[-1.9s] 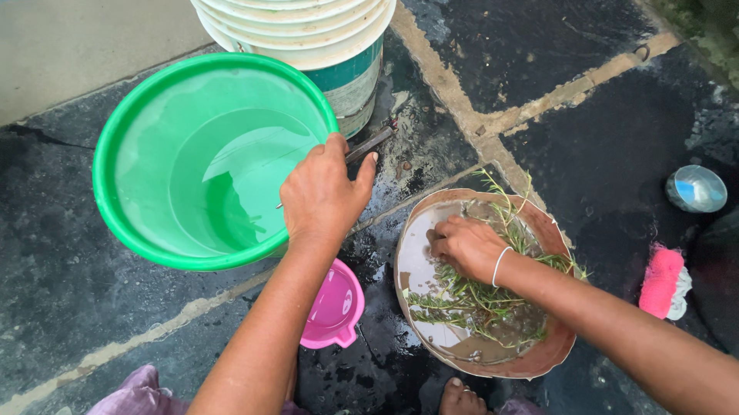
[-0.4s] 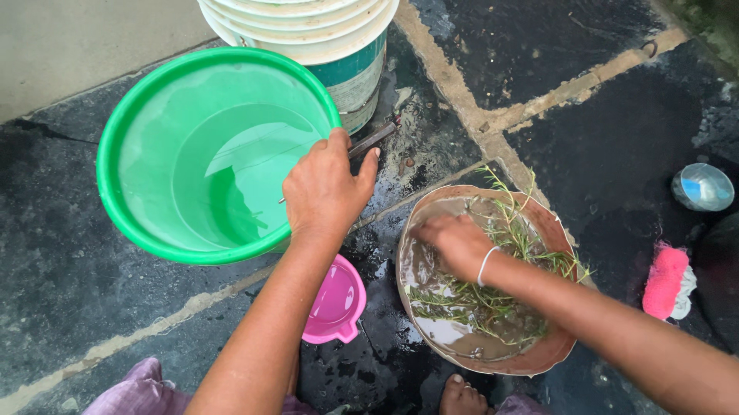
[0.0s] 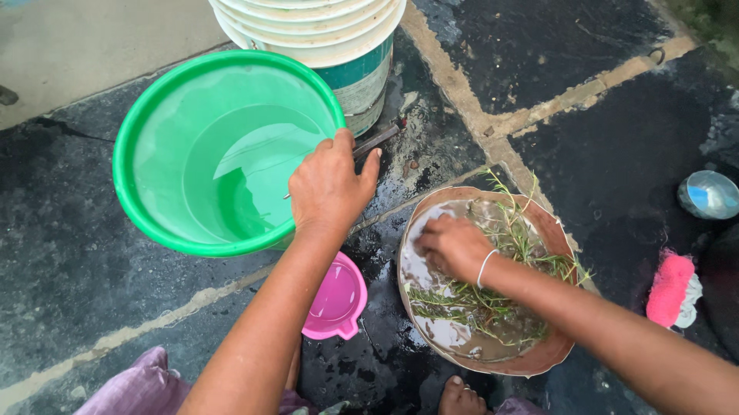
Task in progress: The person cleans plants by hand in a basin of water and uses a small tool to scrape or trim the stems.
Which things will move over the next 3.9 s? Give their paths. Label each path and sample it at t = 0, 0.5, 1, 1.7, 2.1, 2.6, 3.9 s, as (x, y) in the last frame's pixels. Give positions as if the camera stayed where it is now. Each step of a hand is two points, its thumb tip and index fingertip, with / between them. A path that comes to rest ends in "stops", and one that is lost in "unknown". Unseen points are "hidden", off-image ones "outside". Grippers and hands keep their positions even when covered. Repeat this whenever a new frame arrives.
right hand: (432, 256)/(420, 243) (437, 255)/(426, 247) (436, 241)/(435, 238) (471, 170)/(477, 178) (454, 231)/(446, 221) (453, 229)/(447, 222) (461, 240)/(464, 237)

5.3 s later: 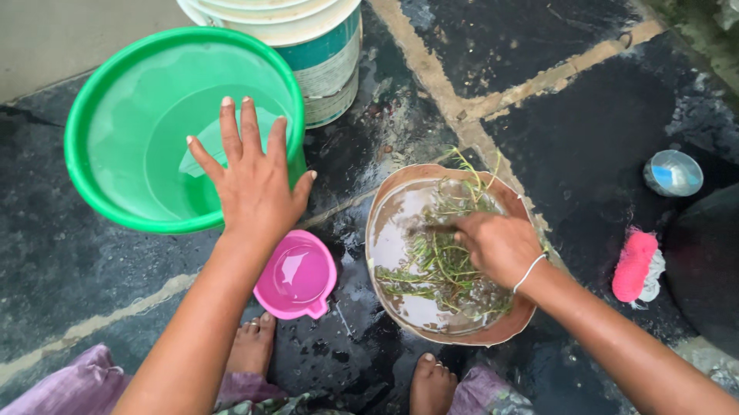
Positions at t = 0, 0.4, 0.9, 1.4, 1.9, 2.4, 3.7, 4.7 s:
small dark metal knife: (448, 229) (449, 217) (462, 238) (437, 219) (447, 223) (444, 217) (522, 225) (505, 278)
bunch of green plant stems: (448, 256) (448, 256) (448, 256) (448, 256) (448, 256) (448, 256) (448, 256) (459, 225)
left hand: (310, 176)/(282, 122) (304, 162)/(278, 160) (306, 160)/(280, 160) (305, 160)/(279, 161) (305, 159)/(279, 159) (305, 159)/(278, 156) (439, 291)/(452, 226) (451, 271)/(436, 263)
right hand: (458, 237)/(456, 225) (459, 230)/(456, 217) (470, 239)/(463, 236) (459, 226)/(451, 216) (464, 222)/(457, 216) (455, 219)/(451, 212) (537, 236)/(523, 225) (521, 283)/(504, 273)

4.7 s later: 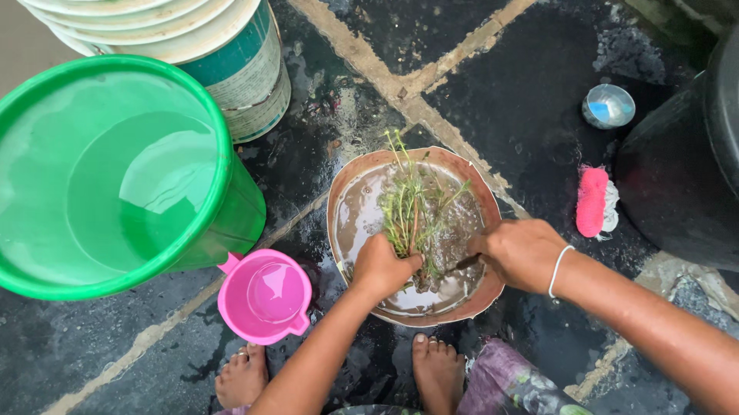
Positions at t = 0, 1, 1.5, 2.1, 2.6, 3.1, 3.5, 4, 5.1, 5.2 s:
small dark metal knife: (471, 259) (485, 221) (483, 199) (471, 215) (469, 187) (450, 207) (457, 197) (468, 180) (468, 175) (441, 187)
bunch of green plant stems: (412, 219) (430, 211) (417, 209) (411, 213) (407, 212) (408, 212) (408, 211) (408, 212) (419, 209) (426, 216)
left hand: (419, 263)/(405, 258) (448, 248)/(426, 204) (431, 243)/(426, 216) (428, 251)/(424, 222) (424, 253)/(422, 225) (427, 253)/(423, 225) (427, 253)/(424, 225) (428, 253)/(424, 227) (440, 245)/(426, 214) (438, 245)/(395, 205)
right hand: (486, 261)/(469, 254) (513, 233)/(487, 215) (503, 216)/(485, 199) (499, 221)/(469, 207) (494, 203)/(470, 183) (482, 220)/(463, 207) (479, 213)/(469, 204) (494, 203)/(479, 185) (484, 181)/(476, 171) (465, 194)/(460, 183)

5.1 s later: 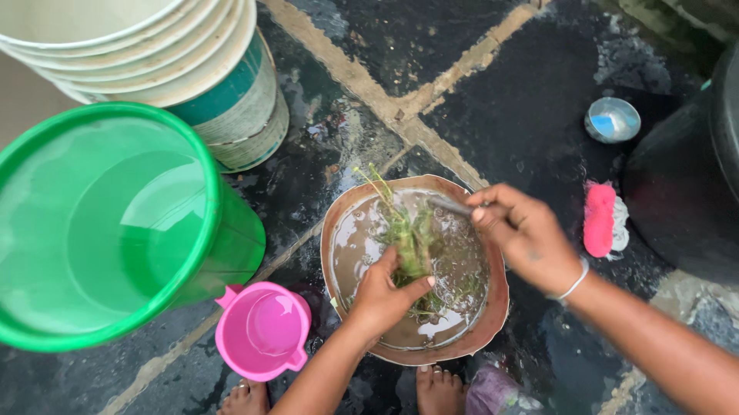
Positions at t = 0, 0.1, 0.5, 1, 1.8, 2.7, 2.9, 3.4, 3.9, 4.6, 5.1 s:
small dark metal knife: (458, 209) (431, 222) (322, 228) (192, 200) (205, 200) stops
bunch of green plant stems: (411, 242) (419, 248) (403, 280) stops
left hand: (434, 280)/(419, 246) (432, 280)/(388, 236) (350, 213)/(373, 224) (210, 202)/(184, 206) (223, 205)/(195, 221) (224, 204)/(196, 219) (225, 203)/(196, 220) (224, 201)/(195, 218) (222, 204)/(193, 220) stops
right hand: (476, 215)/(467, 205) (456, 230)/(450, 217) (422, 251)/(416, 248) (441, 246)/(444, 243) (430, 244)/(428, 244) (426, 256)/(421, 248) (432, 253)/(425, 247) (432, 256)/(428, 247) (418, 233)/(412, 233) (359, 285)/(341, 280) (358, 283)/(347, 279)

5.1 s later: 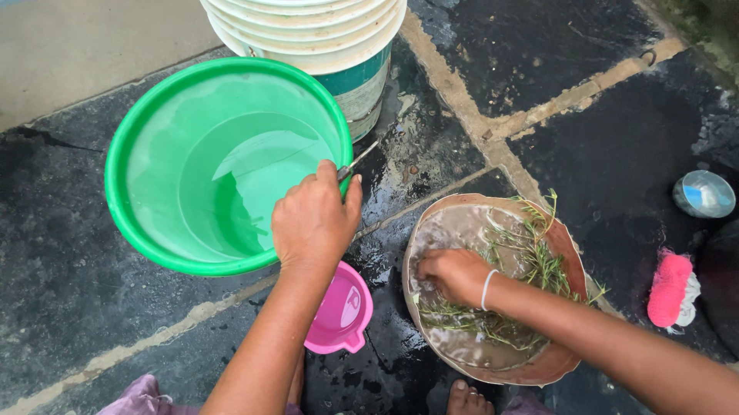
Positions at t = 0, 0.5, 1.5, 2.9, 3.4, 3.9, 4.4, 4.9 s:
right hand: (433, 280)/(422, 274) (473, 226)/(461, 224) (463, 275)/(430, 269) (434, 281)/(415, 268) (493, 268)/(479, 257) (520, 318)/(504, 312) (548, 339)/(526, 336) (468, 277)/(447, 258)

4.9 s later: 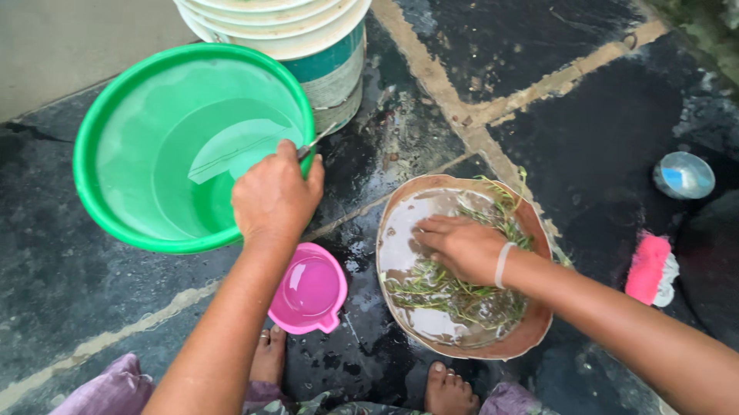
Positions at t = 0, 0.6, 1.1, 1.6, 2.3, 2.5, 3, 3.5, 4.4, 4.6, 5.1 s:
right hand: (437, 257)/(417, 239) (423, 240)/(410, 236) (426, 232)/(423, 223) (418, 233)/(410, 223) (418, 231)/(408, 225) (417, 238)/(403, 230) (429, 215)/(415, 210) (463, 147)/(456, 145) (408, 266)/(396, 259) (408, 247)/(403, 244) (418, 246)/(412, 208)

